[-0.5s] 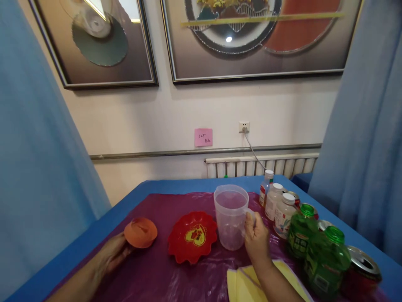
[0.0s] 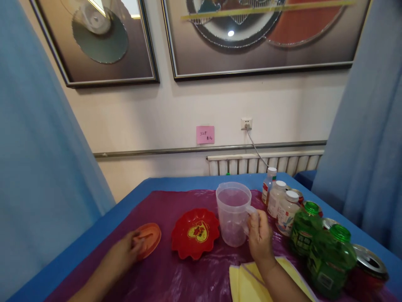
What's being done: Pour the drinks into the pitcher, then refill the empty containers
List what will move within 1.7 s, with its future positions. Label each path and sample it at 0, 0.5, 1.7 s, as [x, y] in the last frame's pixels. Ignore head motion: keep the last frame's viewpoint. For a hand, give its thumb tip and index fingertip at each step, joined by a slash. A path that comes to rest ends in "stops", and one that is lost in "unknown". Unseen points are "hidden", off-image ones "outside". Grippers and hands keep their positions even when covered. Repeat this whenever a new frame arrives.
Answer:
red scalloped plate: [196, 233] [195, 229] [218, 168]
left hand: [148, 240]/[145, 241] [178, 231]/[176, 235] [198, 156]/[198, 158]

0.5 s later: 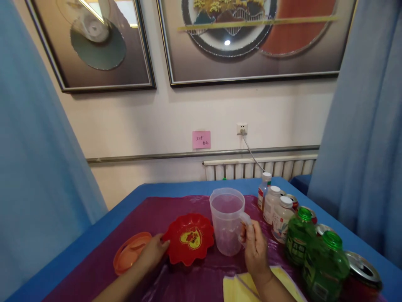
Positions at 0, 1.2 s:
red scalloped plate: [188, 239] [210, 176]
left hand: [172, 241]/[170, 245] [192, 163]/[193, 165]

